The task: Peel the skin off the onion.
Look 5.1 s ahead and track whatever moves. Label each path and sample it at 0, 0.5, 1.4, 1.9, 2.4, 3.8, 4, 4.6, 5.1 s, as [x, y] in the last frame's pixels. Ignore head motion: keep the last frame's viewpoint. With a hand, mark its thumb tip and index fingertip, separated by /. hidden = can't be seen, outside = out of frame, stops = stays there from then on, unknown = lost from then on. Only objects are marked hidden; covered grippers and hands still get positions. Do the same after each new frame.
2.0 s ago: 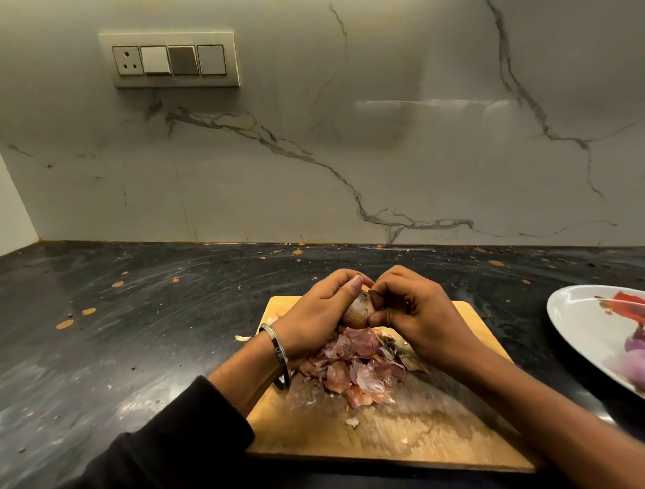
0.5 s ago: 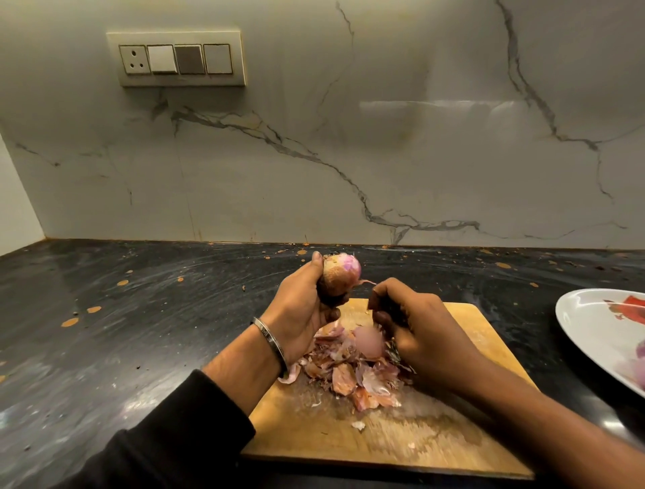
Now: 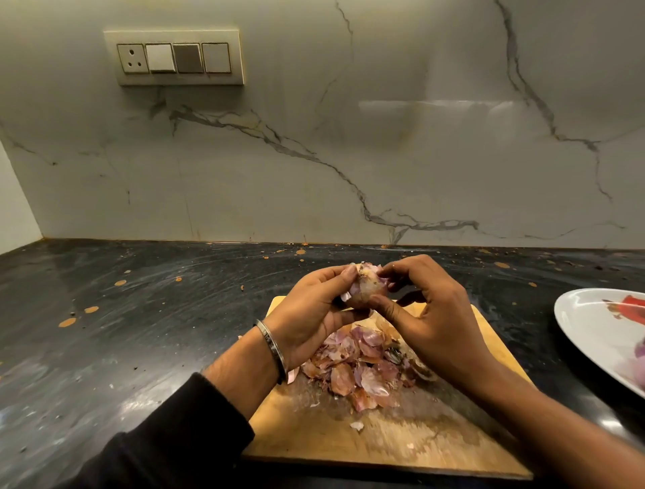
left hand: [355, 271]/[368, 276] [377, 293]/[366, 277] [356, 274]/[366, 271] [358, 276]/[365, 278] [352, 271]/[367, 282] [361, 272]/[377, 268] stops
right hand: [370, 299]/[379, 275] [394, 296]/[389, 290] [403, 294]/[392, 287] [371, 316]/[380, 294] [382, 306]/[383, 291] [377, 312]/[386, 275] [376, 313]/[391, 275] [379, 314]/[390, 300] [373, 304]/[383, 289]

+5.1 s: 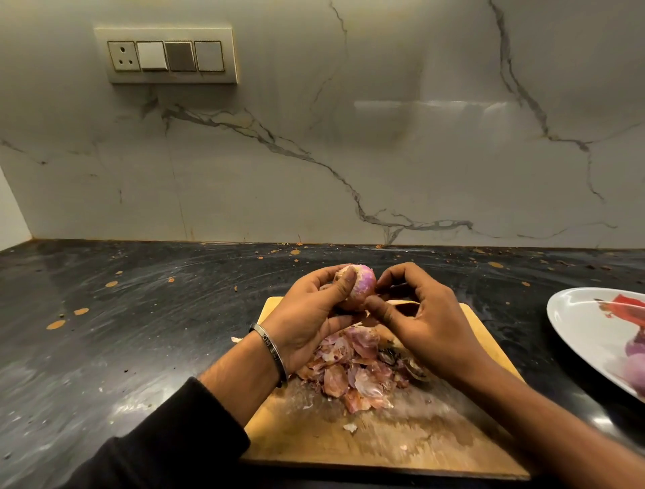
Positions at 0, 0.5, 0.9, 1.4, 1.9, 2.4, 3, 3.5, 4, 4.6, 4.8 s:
small red onion: [356, 286] [360, 289] [356, 294] [360, 303] [359, 294] [340, 288] [365, 299] stops
left hand: [354, 275]/[359, 272] [362, 276]/[358, 276] [358, 269]/[371, 277] [364, 269]/[373, 291] [346, 268]/[365, 265] [324, 259]/[353, 266] [364, 284]/[365, 279] [373, 294]/[364, 280] [371, 296]/[361, 282] [362, 290]/[359, 278] [363, 291]/[360, 278]
right hand: [366, 305]/[376, 289] [378, 309]/[381, 294] [376, 299]/[372, 289] [379, 311]/[375, 306] [399, 284]/[390, 291] [369, 302]/[368, 325] [381, 293]/[374, 275] [387, 286]/[387, 286] [382, 285]/[386, 287] [382, 287]/[375, 285] [383, 286]/[378, 287]

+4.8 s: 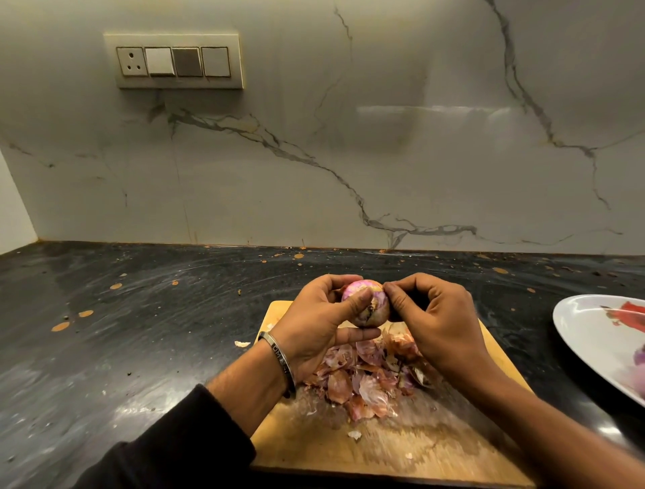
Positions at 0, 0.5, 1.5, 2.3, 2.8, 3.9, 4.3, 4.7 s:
left hand: [368, 296]/[364, 283] [361, 289]/[365, 278] [365, 290]/[367, 280] [374, 300]/[367, 285] [371, 296]/[367, 286] [370, 297]/[370, 288] [370, 295]/[378, 286] [378, 308]/[377, 289]

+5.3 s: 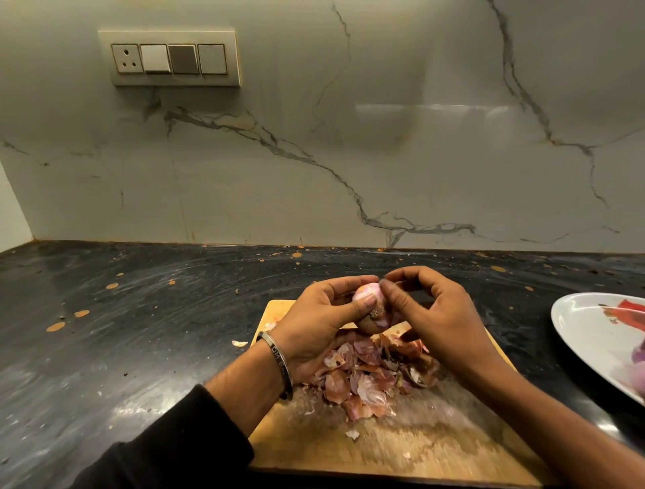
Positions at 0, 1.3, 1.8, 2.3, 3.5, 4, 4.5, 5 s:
small red onion: [372, 308] [365, 298] [367, 305] [367, 304] [372, 305] [375, 304] [367, 300] [362, 295]
left hand: [374, 303]/[381, 285] [358, 291]/[364, 279] [379, 306]/[361, 288] [377, 305]/[358, 287] [370, 305]/[375, 285] [369, 301]/[377, 282] [373, 302]/[371, 278] [366, 292]/[365, 274]
right hand: [388, 288]/[387, 284] [390, 292]/[384, 286] [388, 297]/[378, 279] [389, 293]/[379, 287] [390, 290]/[380, 295] [394, 289]/[387, 292] [391, 294]/[389, 296] [386, 297]/[385, 312]

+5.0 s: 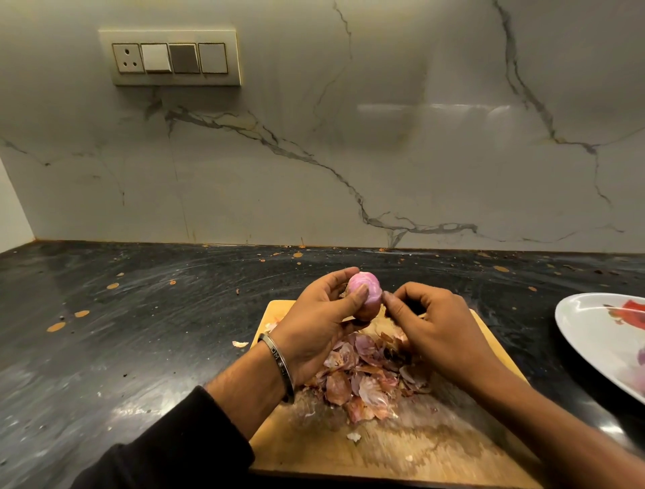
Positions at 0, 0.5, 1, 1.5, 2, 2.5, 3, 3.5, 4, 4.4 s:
small red onion: [364, 295] [369, 301] [374, 305] [376, 301] [365, 289] [369, 290] [373, 299] [375, 301] [375, 300] [371, 297]
left hand: [367, 292]/[366, 274] [376, 308]/[374, 279] [383, 314]/[378, 282] [379, 303]/[380, 282] [365, 285]/[373, 276] [369, 292]/[372, 279] [384, 311]/[372, 282] [385, 316]/[374, 282] [385, 316]/[375, 280] [382, 309]/[372, 277]
right hand: [388, 297]/[387, 312] [390, 295]/[379, 282] [396, 294]/[390, 287] [398, 293]/[393, 286] [398, 295]/[392, 295] [390, 288]/[386, 278] [390, 297]/[387, 287] [393, 294]/[386, 282] [397, 295]/[390, 284] [391, 297]/[383, 287]

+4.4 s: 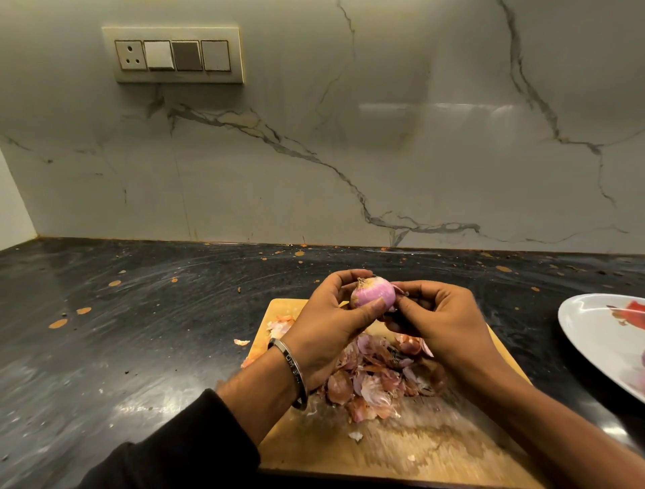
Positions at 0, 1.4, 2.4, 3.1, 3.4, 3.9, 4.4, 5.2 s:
small red onion: [374, 296] [372, 298] [368, 291] [372, 298] [366, 295] [369, 301] [369, 300] [365, 306]
left hand: [385, 308]/[375, 276] [365, 275]/[384, 281] [357, 275]/[381, 266] [365, 268]/[379, 289] [361, 260]/[372, 289] [364, 275]/[378, 285] [365, 275]/[376, 282] [361, 274]/[379, 291]
right hand: [393, 297]/[386, 286] [385, 303]/[388, 291] [373, 316]/[382, 279] [372, 325]/[388, 299] [367, 316]/[384, 302] [374, 316]/[384, 297] [372, 312]/[381, 287] [374, 320]/[380, 309]

